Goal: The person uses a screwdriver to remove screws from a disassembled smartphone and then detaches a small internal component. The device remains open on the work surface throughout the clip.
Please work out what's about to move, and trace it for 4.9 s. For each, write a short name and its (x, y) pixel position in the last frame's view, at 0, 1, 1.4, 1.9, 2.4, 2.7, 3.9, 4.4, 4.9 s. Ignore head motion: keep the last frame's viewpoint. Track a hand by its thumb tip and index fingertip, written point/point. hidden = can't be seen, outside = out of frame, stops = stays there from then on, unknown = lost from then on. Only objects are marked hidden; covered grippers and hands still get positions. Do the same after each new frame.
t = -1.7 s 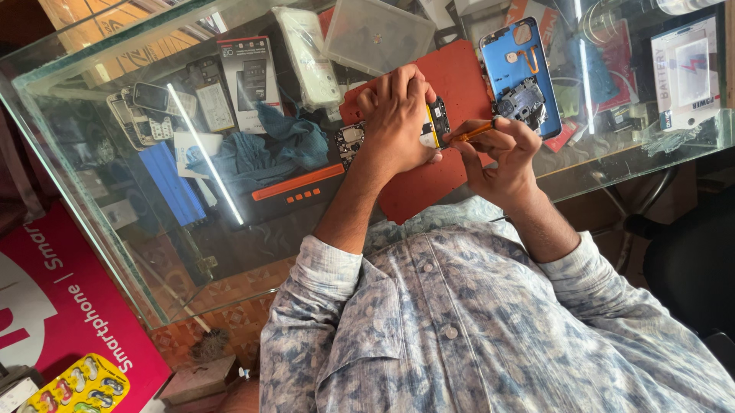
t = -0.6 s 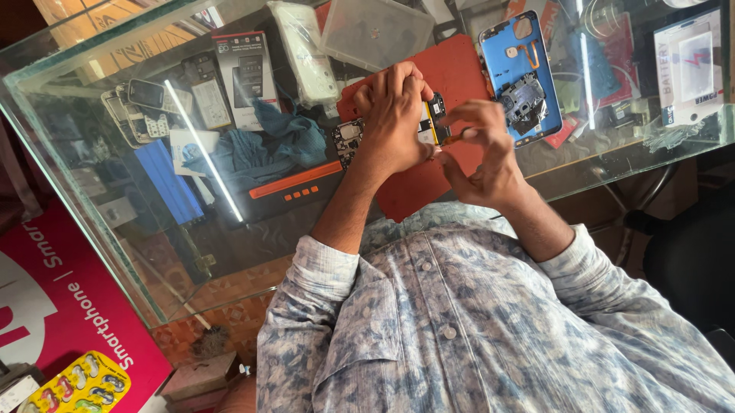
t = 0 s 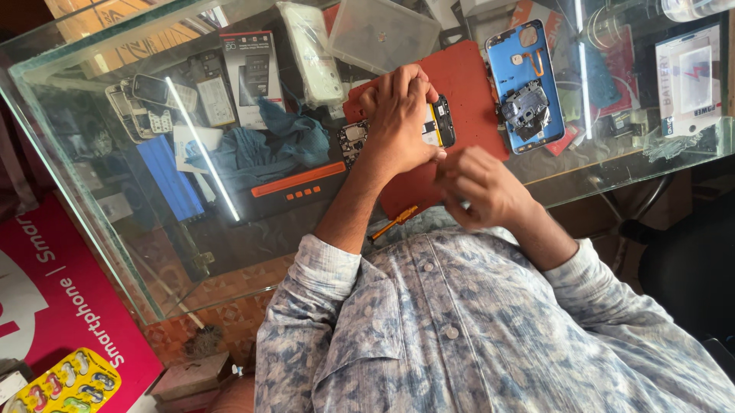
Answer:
orange precision screwdriver: (395, 221) (477, 130) (457, 148) (467, 137) (462, 142) (468, 136) (472, 105) (456, 136) (458, 151)
black speaker module: (444, 120) (444, 120) (444, 120) (444, 120) (444, 120) (444, 120) (444, 120) (448, 120) (463, 115)
left hand: (444, 158)/(433, 95) (445, 155)/(432, 97) (444, 155)/(429, 98) (443, 156)/(432, 97) (447, 156)/(431, 100) (442, 153)/(431, 96) (447, 152)/(430, 100) (455, 148)/(437, 106) (458, 146)/(434, 106)
right hand: (443, 191)/(441, 184) (473, 144)/(509, 121) (452, 159)/(467, 156) (451, 140)/(481, 118) (449, 154)/(474, 140) (467, 141)/(489, 121) (470, 122)/(466, 98) (460, 132)/(449, 106) (455, 146)/(466, 131)

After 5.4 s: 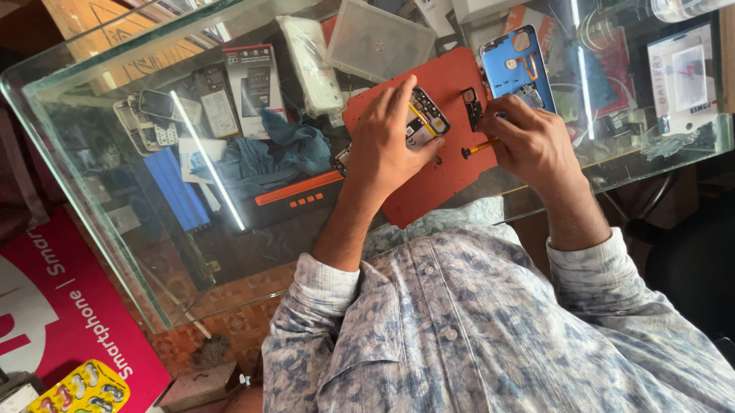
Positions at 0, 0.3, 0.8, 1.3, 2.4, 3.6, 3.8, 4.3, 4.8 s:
orange precision screwdriver: (480, 147) (501, 113) (485, 101) (478, 105) (458, 117) (474, 105) (516, 85) (587, 63) (495, 119)
opened smartphone with exposed battery: (393, 138) (397, 150) (402, 154) stops
left hand: (439, 140)/(411, 71) (445, 158)/(427, 92) (447, 176)/(434, 116) (451, 173)/(435, 131) (448, 173)/(435, 133) (455, 171)/(433, 137) (446, 135)/(440, 127) (456, 151)/(430, 114) (437, 174)/(412, 122)
right hand: (491, 131)/(480, 125) (504, 122)/(496, 108) (475, 112)/(522, 83) (466, 120)/(500, 100) (458, 126)/(472, 113) (470, 114)/(496, 89) (504, 95)/(552, 60) (570, 69)/(580, 63) (473, 127)/(486, 112)

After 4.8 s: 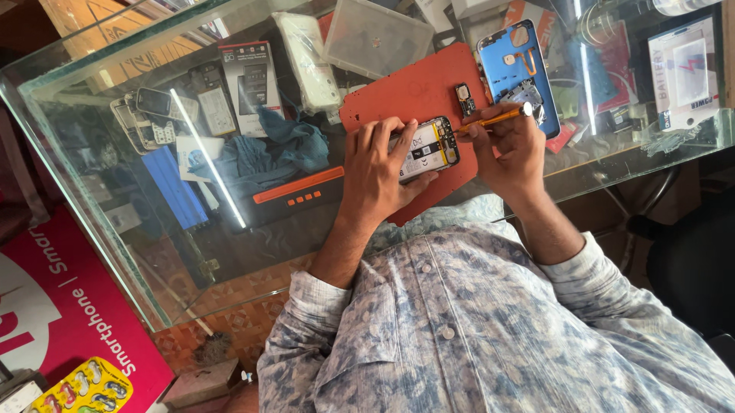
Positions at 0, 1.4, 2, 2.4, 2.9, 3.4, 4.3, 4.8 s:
orange precision screwdriver: (496, 119) (502, 112) (453, 143) (451, 144) (471, 176) (462, 228) (457, 210) (461, 213)
opened smartphone with exposed battery: (403, 154) (403, 155) (401, 157) (400, 156) (411, 173) (421, 190) (423, 170) (420, 170)
left hand: (437, 175)/(412, 123) (441, 176)/(409, 122) (433, 165)/(406, 122) (437, 164)/(405, 122) (447, 179)/(394, 154) (447, 185)/(398, 182) (449, 165)/(401, 161) (448, 167)/(400, 161)
right hand: (474, 127)/(487, 112) (491, 117)/(496, 107) (446, 146)/(456, 137) (447, 144)/(457, 137) (454, 172)/(465, 160) (446, 186)/(457, 187) (451, 163)/(464, 167) (452, 165)/(457, 166)

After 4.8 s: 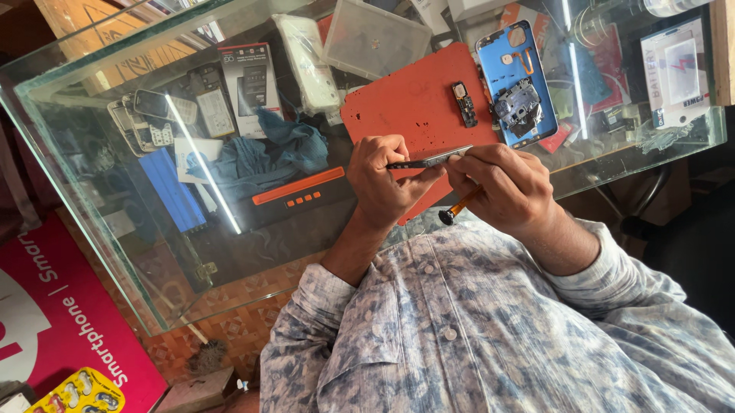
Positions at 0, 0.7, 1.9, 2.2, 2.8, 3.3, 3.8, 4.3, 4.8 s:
orange precision screwdriver: (462, 205) (457, 181) (455, 172) (454, 166) (477, 157) (475, 158) (469, 111) (473, 118) (468, 127)
opened smartphone with exposed battery: (420, 164) (421, 159) (422, 147) (422, 149) (422, 146) (424, 145) (423, 128) (428, 144) (427, 140)
left hand: (448, 162)/(400, 156) (446, 155)/(402, 150) (441, 151)/(406, 137) (446, 147)/(407, 138) (456, 148)/(407, 132) (456, 148)/(408, 133) (454, 134)/(410, 110) (462, 151)/(422, 99) (454, 156)/(415, 91)
right hand: (452, 159)/(457, 159) (443, 160)/(463, 144) (442, 146)/(469, 132) (443, 152)/(465, 137) (441, 147)/(462, 132) (440, 149)/(464, 132) (445, 132)/(470, 104) (458, 126)/(475, 107) (456, 127)/(474, 122)

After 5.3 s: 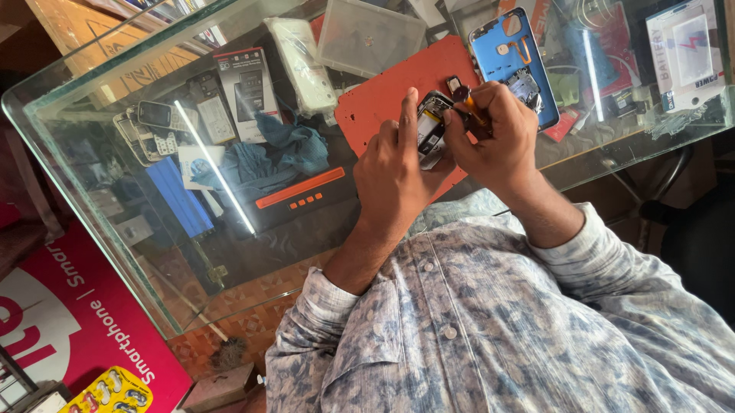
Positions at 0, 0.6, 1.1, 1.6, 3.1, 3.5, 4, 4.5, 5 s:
orange precision screwdriver: (471, 106) (482, 98) (505, 145) (518, 170) (578, 114) (522, 190) (481, 113) (479, 88) (494, 70)
opened smartphone with exposed battery: (420, 138) (420, 137) (408, 138) stops
small charging circuit board: (442, 106) (459, 101) (474, 122) (466, 163) (475, 235) (482, 224) (378, 164) (350, 173) (360, 168)
left hand: (453, 150)/(409, 88) (457, 143)/(404, 90) (442, 153)/(427, 83) (457, 171)/(442, 117) (457, 242)/(473, 232) (469, 244)/(481, 228) (375, 172)/(369, 150) (354, 177)/(347, 164) (363, 169)/(358, 157)
right hand: (449, 110)/(470, 108) (465, 99)/(480, 100) (484, 124)/(497, 114) (472, 161)/(488, 147) (553, 117)/(552, 108) (496, 206)/(506, 215) (481, 127)/(476, 116) (482, 102)/(490, 99) (464, 121)/(468, 105)

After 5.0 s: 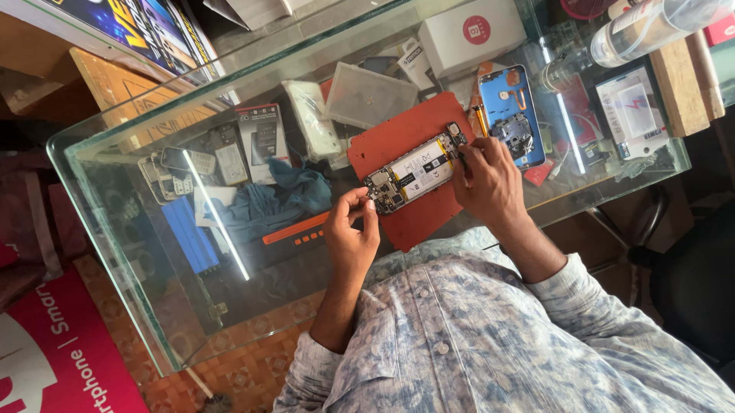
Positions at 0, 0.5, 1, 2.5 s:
opened smartphone with exposed battery: (413, 174) (413, 174) (413, 174) (488, 127)
small charging circuit board: (367, 201) (372, 204) (376, 201) (385, 222)
left hand: (370, 202)/(365, 191) (366, 204)/(364, 189) (372, 202)/(369, 187) (385, 227)/(384, 212)
right hand: (459, 162)/(462, 148) (460, 161)/(463, 146) (461, 161)/(466, 142) (516, 145)/(495, 97)

